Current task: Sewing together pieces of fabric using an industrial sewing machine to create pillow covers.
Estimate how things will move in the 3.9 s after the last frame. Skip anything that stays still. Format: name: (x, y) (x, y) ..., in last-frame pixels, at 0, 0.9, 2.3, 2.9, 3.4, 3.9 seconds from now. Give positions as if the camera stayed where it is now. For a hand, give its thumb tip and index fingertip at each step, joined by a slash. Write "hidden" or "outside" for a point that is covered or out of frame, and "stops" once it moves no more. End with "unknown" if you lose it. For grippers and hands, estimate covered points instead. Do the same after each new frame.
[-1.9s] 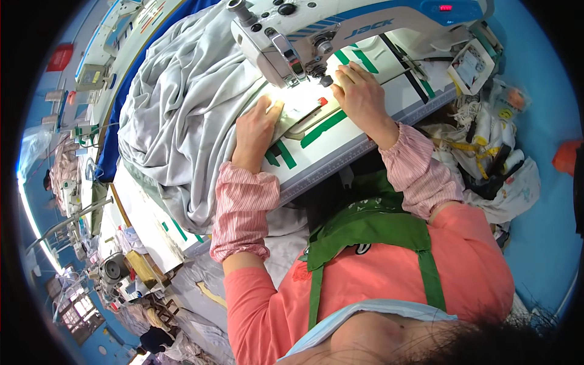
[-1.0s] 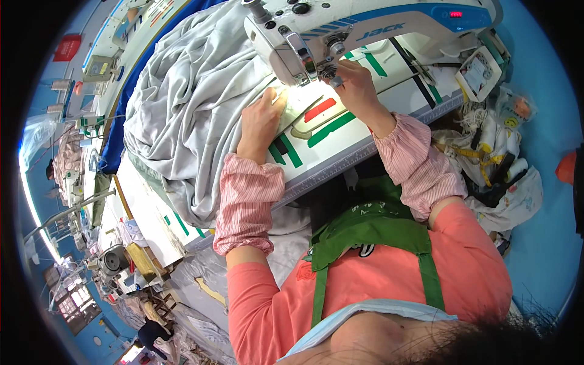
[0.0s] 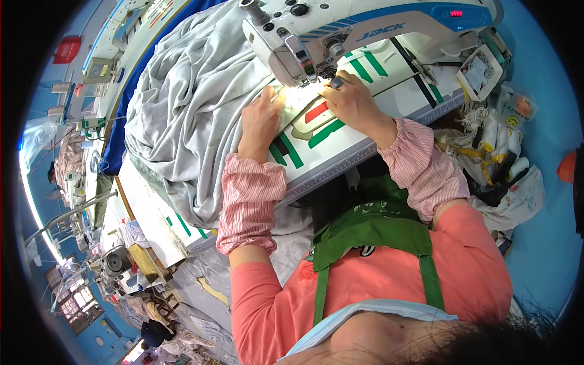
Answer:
light gray and green fabric cover: (199, 109) (218, 119) (209, 108) (231, 137) (233, 127) (228, 112)
left hand: (277, 105)/(282, 98) (310, 131)/(314, 116) (282, 127)/(285, 116) (335, 207)/(335, 207) (348, 171)/(345, 165) (323, 136)/(322, 122)
right hand: (328, 98)/(324, 93) (353, 167)/(352, 165) (327, 115)/(319, 111) (336, 162)/(329, 160) (355, 180)/(352, 176) (354, 164)/(350, 161)

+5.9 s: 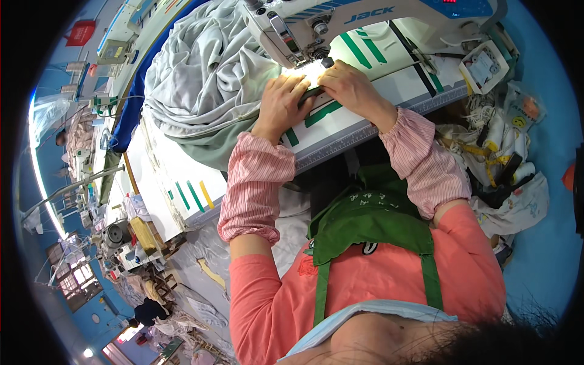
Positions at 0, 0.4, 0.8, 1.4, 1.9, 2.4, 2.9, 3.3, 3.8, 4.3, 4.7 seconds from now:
light gray and green fabric cover: (212, 87) (211, 86) (208, 83) (196, 62) (206, 69) (205, 67) (201, 67) (202, 67) (197, 97) (200, 63) (192, 67)
left hand: (311, 98)/(310, 82) (312, 98)/(310, 82) (310, 99)/(311, 88) (251, 76)/(258, 68) (304, 93)/(305, 85) (299, 91)/(302, 80) (292, 83)/(296, 77) (298, 89)/(304, 79) (296, 84)/(298, 77) (236, 52)/(223, 34) (203, 114)/(193, 114)
right hand: (326, 88)/(324, 83) (326, 88)/(323, 82) (329, 77)/(329, 76) (319, 88)/(320, 82) (319, 85)/(323, 83) (321, 81)/(328, 82) (326, 64)/(323, 57) (328, 65)/(326, 59) (343, 58)/(344, 52) (381, 51)/(383, 43) (369, 46)/(371, 34)

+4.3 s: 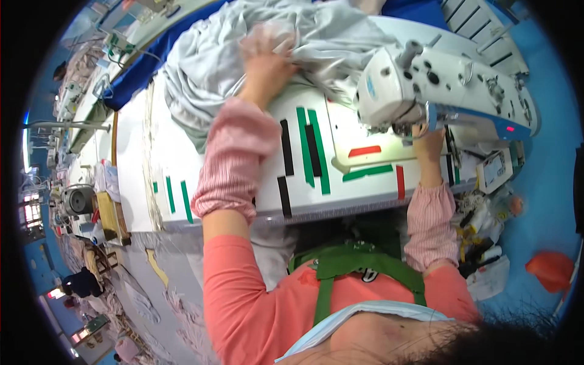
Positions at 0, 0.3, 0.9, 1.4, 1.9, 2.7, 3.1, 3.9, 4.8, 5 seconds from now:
light gray and green fabric cover: (260, 59) (250, 58) (256, 357) (265, 335) stops
light gray and green fabric cover: (272, 248) (272, 248) (272, 248) (272, 248) (225, 275) (245, 274) (252, 267) (255, 267) (240, 287) (239, 315)
left hand: (294, 65)/(293, 41) (223, 112)/(211, 107) (286, 303)/(282, 301) (280, 285)/(281, 283) (266, 279)/(267, 277) (237, 228)/(231, 222) (243, 207)/(242, 197) (255, 188)/(250, 179) (238, 242)/(237, 242) (225, 268)/(225, 268)
right hand: (417, 125)/(422, 118) (413, 119)/(419, 109) (412, 106)/(420, 93) (422, 165)/(429, 152) (376, 193)/(376, 179) (350, 177)/(347, 167) (349, 179)/(348, 168) (348, 180)/(346, 169) (337, 192)/(334, 184) (278, 266)/(262, 247)

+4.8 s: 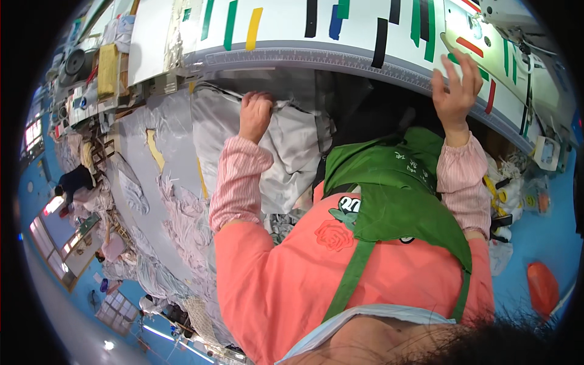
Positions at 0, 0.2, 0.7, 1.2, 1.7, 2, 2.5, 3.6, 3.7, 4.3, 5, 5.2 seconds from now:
light gray and green fabric cover: (274, 146) (273, 166) (387, 113) (407, 141) (420, 139) (416, 140) (364, 125) (358, 149) (358, 149) (337, 145) (342, 138) (341, 138)
left hand: (270, 104)/(270, 102) (249, 127)/(251, 126) unknown
right hand: (436, 69)/(441, 56) (330, 134)/(321, 99) (424, 159)/(408, 140) (445, 142)/(456, 129) (437, 151)/(443, 155) (443, 146)/(452, 146) (449, 153)/(454, 140) (520, 202)/(520, 191) (520, 202)/(520, 191) (530, 170)/(530, 168) (519, 181)/(520, 181) (518, 181)/(518, 181)

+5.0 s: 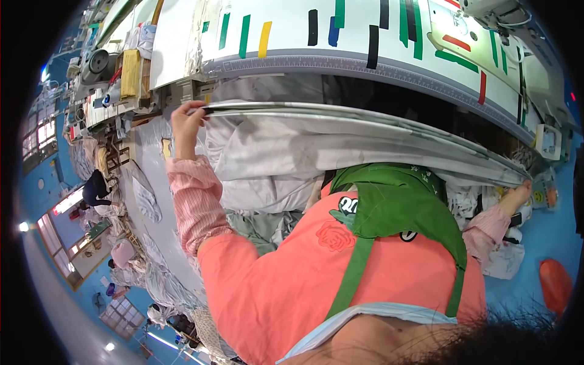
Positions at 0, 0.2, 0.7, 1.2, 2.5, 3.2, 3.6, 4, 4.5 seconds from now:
light gray and green fabric cover: (347, 140) (346, 139) (345, 140) (366, 125) (424, 128) (427, 124) (416, 119) (435, 126) (431, 141)
left hand: (204, 110)/(206, 104) (200, 105)/(199, 99) (205, 100)/(210, 94) (194, 79)/(198, 72) unknown
right hand: (526, 179)/(527, 179) (525, 179)/(525, 179) (515, 183)/(515, 182) (494, 180)/(496, 178) (444, 125)/(451, 104) (437, 133)/(441, 129) (429, 133)/(433, 126) (453, 142)/(457, 138) (450, 138)/(452, 134)

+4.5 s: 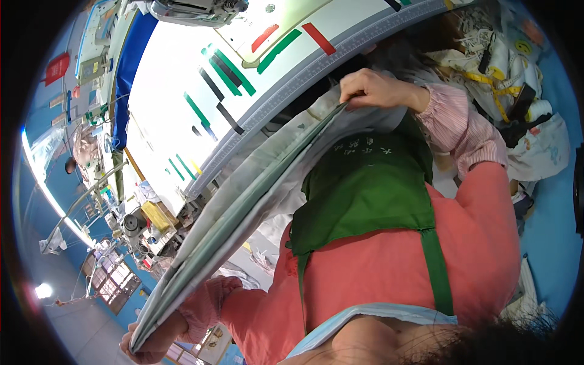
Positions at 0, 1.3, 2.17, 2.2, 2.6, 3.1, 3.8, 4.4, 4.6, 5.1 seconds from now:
light gray and green fabric cover: (246, 193) (273, 175) (272, 163) (271, 162) (273, 155) (288, 144) (290, 142) (287, 146) stops
left hand: (125, 342)/(119, 338) (156, 251)/(154, 247) (214, 183)/(210, 181) (213, 182)/(209, 181) (210, 180)/(209, 180) (207, 184)/(207, 182) stops
right hand: (349, 107)/(349, 101) (391, 105)/(401, 97) (418, 67)/(417, 63) (417, 65)/(415, 60) (407, 52)/(404, 46) (389, 55)/(387, 57) (384, 54)/(373, 49) (361, 68)/(363, 61) (356, 62)/(359, 56) (356, 56)/(359, 52)

